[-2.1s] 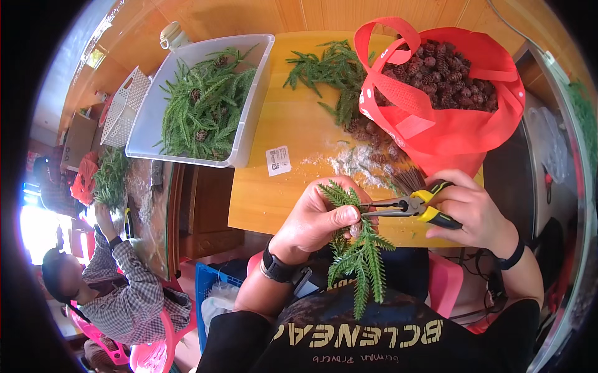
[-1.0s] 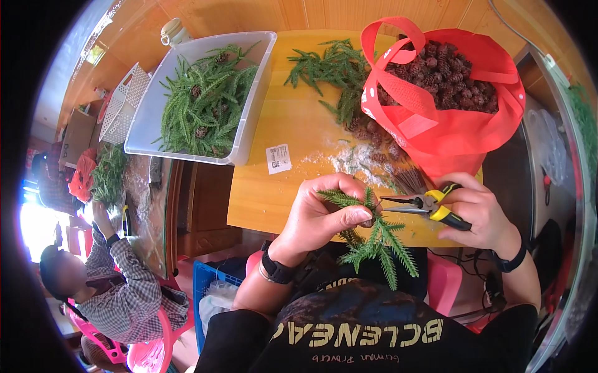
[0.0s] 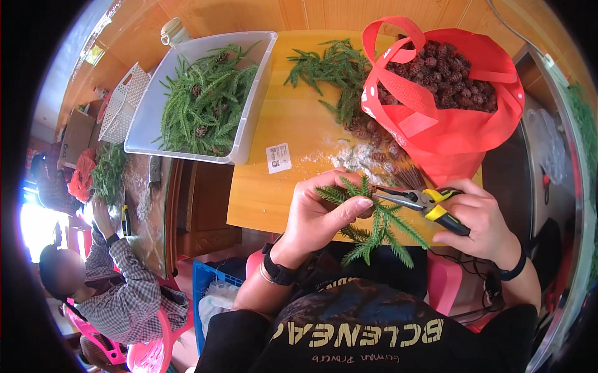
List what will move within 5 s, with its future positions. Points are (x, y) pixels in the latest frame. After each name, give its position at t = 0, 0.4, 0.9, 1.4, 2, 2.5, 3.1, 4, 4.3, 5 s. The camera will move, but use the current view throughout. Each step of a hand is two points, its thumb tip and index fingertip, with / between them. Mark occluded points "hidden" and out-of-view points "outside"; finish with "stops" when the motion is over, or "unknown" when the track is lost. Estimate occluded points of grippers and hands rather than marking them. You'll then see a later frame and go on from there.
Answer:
yellow and black pliers: (425, 202) (422, 205) (422, 211) (419, 208) (418, 207) (421, 205) (424, 174) (405, 167) (420, 164) (501, 190)
green fir sprig with pine cone: (374, 218) (372, 215) (373, 219) (364, 236) (352, 239) (361, 238) (385, 205) (384, 203) (376, 201) (163, 51)
left hand: (368, 203)/(364, 193) (368, 203)/(359, 193) (365, 206)/(360, 198) (357, 211)/(351, 203) (362, 218)/(359, 219) (361, 206)/(357, 207) (379, 212)/(368, 170) (365, 201)/(359, 163) (367, 206)/(353, 156) (142, 58)/(145, 56)
right hand: (433, 244)/(447, 216) (430, 245)/(446, 224) (434, 250)/(444, 233) (429, 246)/(435, 217) (430, 234)/(440, 207) (433, 235)/(443, 211) (407, 245)/(427, 208) (400, 213)/(411, 200) (407, 218)/(417, 196) (484, 243)/(497, 231)

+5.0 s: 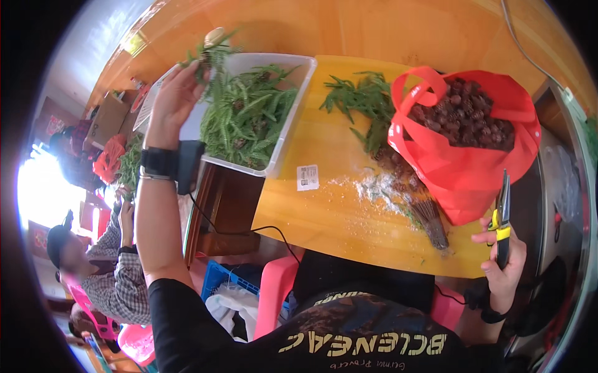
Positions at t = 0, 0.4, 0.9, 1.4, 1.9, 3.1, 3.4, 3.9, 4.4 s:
yellow and black pliers: (502, 222) (479, 244) (475, 245) (471, 242) (459, 230) hidden hidden (480, 239) (480, 239)
left hand: (190, 65)/(193, 63) (274, 101)/(278, 86) (407, 258)/(416, 239) (411, 257)/(417, 240) (409, 249)/(418, 227) (408, 241)/(408, 220) (418, 243)/(420, 216) (422, 232)/(422, 215) (424, 230)/(425, 211)
right hand: (481, 269)/(497, 259) (479, 280)/(489, 270) (473, 274)/(484, 269) (470, 271)/(478, 267) (464, 260)/(472, 254) (430, 234)/(441, 216) (425, 229)/(432, 208) (421, 234)/(428, 210) (421, 234)/(419, 214)

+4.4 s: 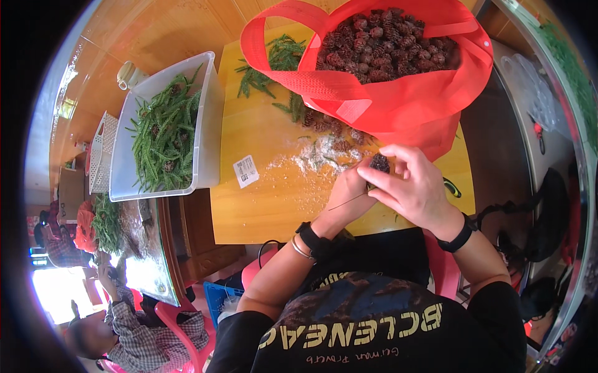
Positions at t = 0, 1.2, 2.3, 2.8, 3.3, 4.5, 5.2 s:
plastic-wrapped bundle of brown wires: (377, 170) (374, 177) (374, 185) (375, 182) (373, 185) (389, 171) (400, 175)
left hand: (386, 185)/(381, 164) (387, 183)/(379, 161) (386, 188)/(381, 172) (386, 187)/(381, 172) (383, 189)/(382, 171) (384, 196)/(360, 134) (390, 199)/(387, 182)
right hand: (381, 192)/(367, 174) (379, 168)/(368, 154) (381, 195)/(364, 168) (380, 194)/(364, 162) (378, 213)/(364, 163) (408, 192)/(404, 165) (406, 215)/(400, 141)

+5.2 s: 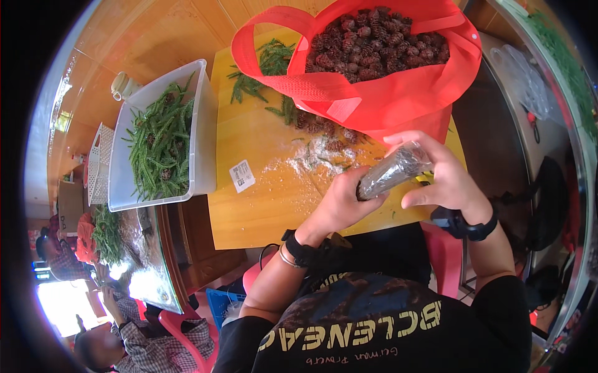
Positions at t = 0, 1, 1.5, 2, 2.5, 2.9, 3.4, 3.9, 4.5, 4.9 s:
plastic-wrapped bundle of brown wires: (392, 172) (386, 171) (371, 163) (372, 166) (374, 168) (364, 165) (358, 166) (358, 165) (382, 198) (387, 178)
left hand: (385, 196)/(381, 180) (388, 192)/(381, 166) (383, 200)/(377, 164) (374, 206)/(364, 151) (370, 195)/(364, 158) (375, 196)/(367, 158) (367, 191)/(368, 177) (367, 192)/(369, 182) (372, 201)/(367, 188) (363, 199)/(354, 140)
right hand: (400, 210)/(390, 138) (362, 185)/(365, 162) (353, 193)/(351, 159) (363, 172)/(352, 163) (359, 165)/(358, 157) (353, 180)/(344, 151) (365, 177)/(348, 148) (366, 178)/(358, 137) (395, 217)/(384, 181) (396, 194)/(399, 172)

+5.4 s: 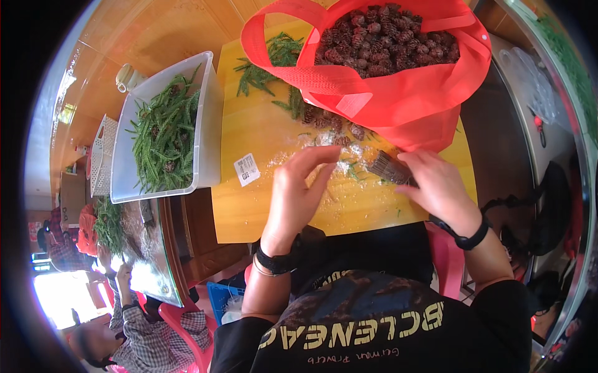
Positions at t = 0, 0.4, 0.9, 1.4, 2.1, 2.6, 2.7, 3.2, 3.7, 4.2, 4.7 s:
plastic-wrapped bundle of brown wires: (392, 170) (392, 174) hidden hidden (366, 157) stops
small brown pine cone: (343, 142) (343, 142) (333, 148) (309, 170) (278, 168) (287, 172) (292, 176) (303, 186) (312, 188) (307, 190) (305, 194)
thin brown wire: (320, 185) (320, 185) (320, 185) (320, 185) (321, 183) (339, 161) (335, 157) (329, 186) (334, 186) (330, 187) (329, 187)
left hand: (330, 164)/(334, 152) (271, 156)/(279, 142) (279, 172)/(269, 147) (312, 170)/(310, 152) (278, 170)/(274, 162) (295, 181)/(289, 157) (303, 189)/(296, 161) (325, 204)/(306, 170) (325, 201)/(320, 172) (304, 189)/(313, 175) (306, 195)/(312, 181)
right hand: (406, 184)/(407, 156) (406, 163)/(405, 159) (343, 164)/(346, 159) (326, 174)/(315, 159) (336, 185)/(341, 177) (350, 170)/(350, 159) (350, 172)/(347, 162) (343, 189)/(344, 183) (346, 185)/(349, 179) stops

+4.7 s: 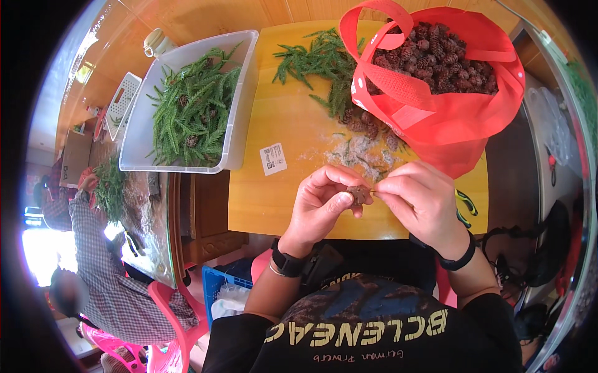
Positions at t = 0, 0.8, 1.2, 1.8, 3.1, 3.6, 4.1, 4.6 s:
yellow and black pliers: (462, 202) (462, 202) (462, 202) (462, 202) (462, 202) (462, 202) (462, 202) (452, 195)
small brown pine cone: (357, 196) (362, 206) (373, 220) (373, 202) (378, 219) (375, 208) (370, 196) (369, 189)
thin brown wire: (372, 192) (372, 201) (378, 201) (385, 202) (404, 202) (388, 201) (378, 183) (368, 166)
left hand: (347, 196)/(354, 183) (353, 199)/(361, 192) (375, 213)/(377, 211) (371, 206)/(373, 199) (376, 222)/(378, 208) (380, 218)/(377, 199) (369, 202)/(369, 187) (358, 188)/(363, 177)
right hand: (387, 192)/(387, 187) (391, 196)/(382, 187) (404, 211)/(370, 197) (401, 197)/(381, 179) (391, 223)/(393, 210) (385, 209)/(398, 203) (437, 203)/(445, 176) (458, 217)/(463, 186)

